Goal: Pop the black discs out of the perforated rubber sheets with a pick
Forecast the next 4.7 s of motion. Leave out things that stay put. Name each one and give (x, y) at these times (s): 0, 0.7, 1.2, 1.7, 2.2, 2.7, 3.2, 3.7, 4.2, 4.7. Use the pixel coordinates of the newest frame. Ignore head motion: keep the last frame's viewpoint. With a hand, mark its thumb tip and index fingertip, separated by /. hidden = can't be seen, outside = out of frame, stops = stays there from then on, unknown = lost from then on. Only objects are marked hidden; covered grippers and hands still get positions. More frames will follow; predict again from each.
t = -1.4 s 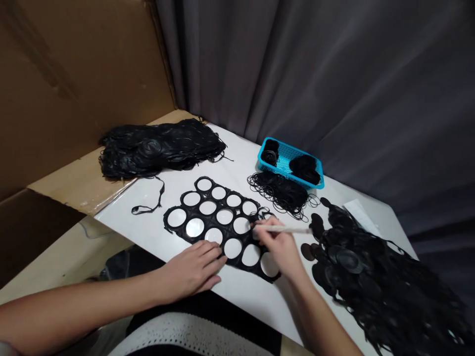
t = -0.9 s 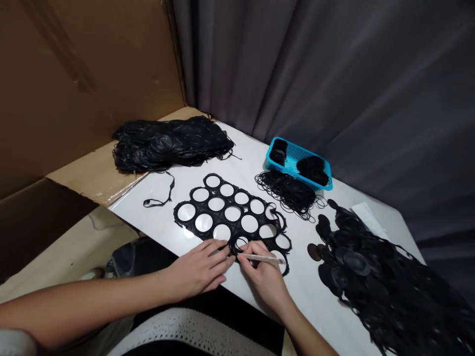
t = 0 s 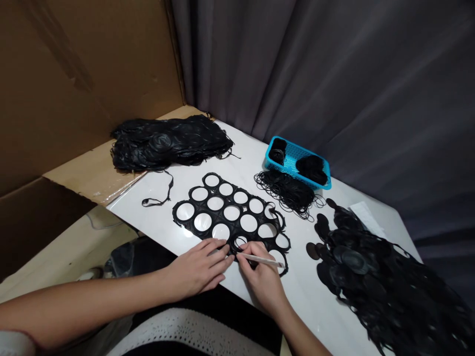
white pick tool: (260, 259) (302, 210) (246, 234) (240, 240) (264, 208) (251, 215) (251, 219) (262, 201) (262, 192) (257, 200)
thin black rubber ring: (240, 243) (275, 206) hidden hidden hidden hidden hidden hidden hidden hidden
thin black rubber ring: hidden hidden (220, 233) (219, 234) (245, 197) hidden hidden hidden hidden hidden
thin black rubber ring: hidden hidden hidden hidden hidden (229, 213) (230, 213) (241, 196) hidden hidden
left hand: (223, 274)/(236, 258) (222, 275)/(236, 260) (208, 262)/(219, 251) (210, 260)/(218, 251) (208, 261)/(218, 250) (223, 243)/(227, 227) (224, 244)/(228, 226) (223, 246)/(229, 228) (235, 225)/(236, 205) (234, 227)/(236, 207)
right hand: (242, 252)/(244, 263) (281, 203)/(281, 209) (227, 237)/(229, 242) (224, 242)/(226, 249) (256, 201)/(252, 203) (233, 217)/(238, 222) (234, 220)/(237, 226) (254, 195)/(251, 200) (245, 193)/(248, 200) (241, 201)/(243, 206)

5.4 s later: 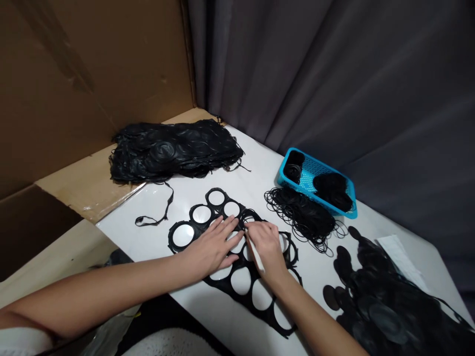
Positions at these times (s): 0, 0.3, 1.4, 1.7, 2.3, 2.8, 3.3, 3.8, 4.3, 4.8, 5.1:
white pick tool: (255, 253) (315, 200) (251, 215) (250, 216) (250, 215) (248, 214) (278, 182) (231, 200) (231, 201) (221, 221) (262, 168)
thin black rubber ring: (249, 220) (300, 184) hidden hidden hidden hidden hidden hidden hidden hidden hidden
thin black rubber ring: hidden hidden hidden hidden hidden hidden hidden (210, 199) (211, 199) (213, 200) (256, 163)
left hand: (238, 256)/(243, 234) (237, 255)/(243, 235) (220, 244)/(225, 221) (220, 244)/(225, 221) (219, 245)/(225, 221) (220, 247)/(224, 222) (220, 248)/(223, 223) (216, 240)/(214, 217) stops
right hand: (252, 233)/(244, 232) (303, 190)/(302, 195) (230, 214)/(233, 219) (231, 214)/(235, 220) (232, 214)/(235, 220) (245, 205)/(240, 205) (265, 178)/(266, 184) (211, 205)/(214, 209) (212, 205)/(214, 209) (212, 211)/(209, 215) (256, 167)/(254, 169)

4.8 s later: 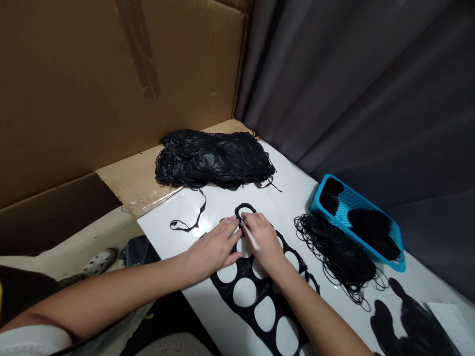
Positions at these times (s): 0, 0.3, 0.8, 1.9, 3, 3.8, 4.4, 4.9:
white pick tool: (251, 237) (300, 190) (257, 236) (316, 216) (265, 251) (349, 246) (254, 277) (245, 301)
thin black rubber ring: (245, 213) (295, 184) hidden hidden hidden hidden hidden hidden
thin black rubber ring: hidden hidden (233, 230) (296, 205) hidden hidden hidden hidden
thin black rubber ring: hidden hidden hidden hidden (246, 245) (309, 229) hidden hidden
left hand: (240, 254)/(244, 231) (240, 252)/(242, 229) (223, 257)/(227, 244) (220, 252)/(227, 243) (224, 265)/(239, 258) (226, 268)/(236, 257) (214, 300)/(224, 289) (213, 300)/(224, 290)
right hand: (243, 224)/(239, 227) (295, 187)/(291, 189) (236, 236)/(237, 239) (302, 206)/(300, 211) (247, 250)/(247, 255) (313, 231)/(320, 243) (230, 279)/(238, 288) (227, 290)/(225, 301)

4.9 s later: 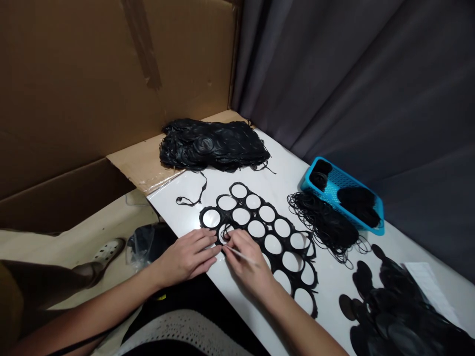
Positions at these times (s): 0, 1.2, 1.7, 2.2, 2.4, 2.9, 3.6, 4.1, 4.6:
white pick tool: (241, 255) (227, 222) (247, 207) (364, 213) (381, 223) (357, 257) (343, 271) (373, 285) (368, 292)
perforated black rubber sheet: (256, 238) (254, 235) (255, 237) (258, 233) (263, 232) (265, 229) (259, 232) (267, 236) (264, 239)
thin black rubber ring: hidden (210, 217) (230, 194) (326, 207) hidden hidden hidden hidden hidden
left hand: (215, 257)/(224, 249) (200, 240)/(207, 233) (199, 236)/(207, 233) (215, 215)/(216, 215) (235, 211)/(236, 212) (299, 271)/(303, 274) (312, 331)/(341, 353) outside (308, 281)/(324, 272)
right hand: (226, 248)/(225, 255) (212, 225)/(217, 231) (241, 202)/(234, 205) (331, 204)/(334, 212) (352, 210)/(351, 215) (334, 244)/(330, 249) (343, 262)/(333, 255) (349, 263)/(350, 273) (339, 269)/(336, 278)

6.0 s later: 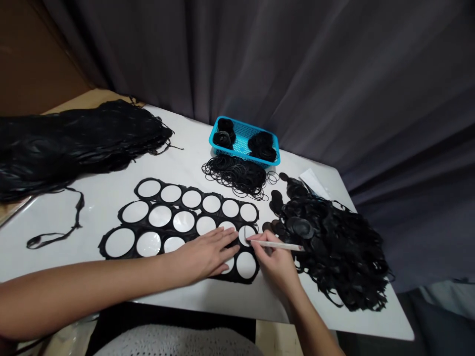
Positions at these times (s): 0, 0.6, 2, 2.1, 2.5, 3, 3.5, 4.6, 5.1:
white pick tool: (277, 245) (268, 259) (272, 298) (270, 299) (279, 272) (265, 280) (248, 295) (259, 237) (247, 248)
thin black rubber ring: hidden hidden (247, 266) (247, 265) (265, 250) hidden hidden hidden hidden
left hand: (229, 265)/(241, 249) (229, 265)/(241, 248) (223, 300)/(239, 279) (223, 299)/(238, 279) (220, 298)/(236, 278) (203, 302)/(217, 280) (201, 303)/(216, 281) (209, 287)/(219, 252) (208, 275)/(219, 248)
right hand: (253, 239)/(253, 246) (250, 248)/(247, 255) (249, 280)/(247, 288) (249, 280)/(245, 289) (275, 260)/(269, 254) (241, 267)/(239, 276) (225, 280)/(223, 290) (237, 234)/(237, 239) (228, 244)/(227, 250)

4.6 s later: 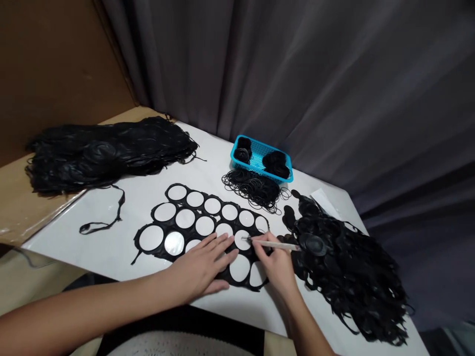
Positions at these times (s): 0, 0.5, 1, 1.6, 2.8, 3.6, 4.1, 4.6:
white pick tool: (276, 245) (264, 254) (289, 218) (269, 225) (275, 205) (278, 223) (271, 219) (247, 221)
thin black rubber ring: (244, 240) (244, 241) (280, 211) hidden hidden hidden hidden hidden
left hand: (227, 288)/(238, 255) (225, 278)/(237, 252) (221, 278)/(237, 255) (234, 261)/(242, 233) (245, 221)/(247, 193) (239, 207)/(242, 197) (217, 230)/(226, 222) (214, 242)/(223, 224)
right hand: (256, 240)/(254, 246) (246, 249)/(245, 255) (283, 213)/(280, 216) (249, 224)/(247, 228) (251, 209)/(259, 216) (254, 231)/(265, 238) (252, 219)/(259, 225) (229, 219)/(230, 224)

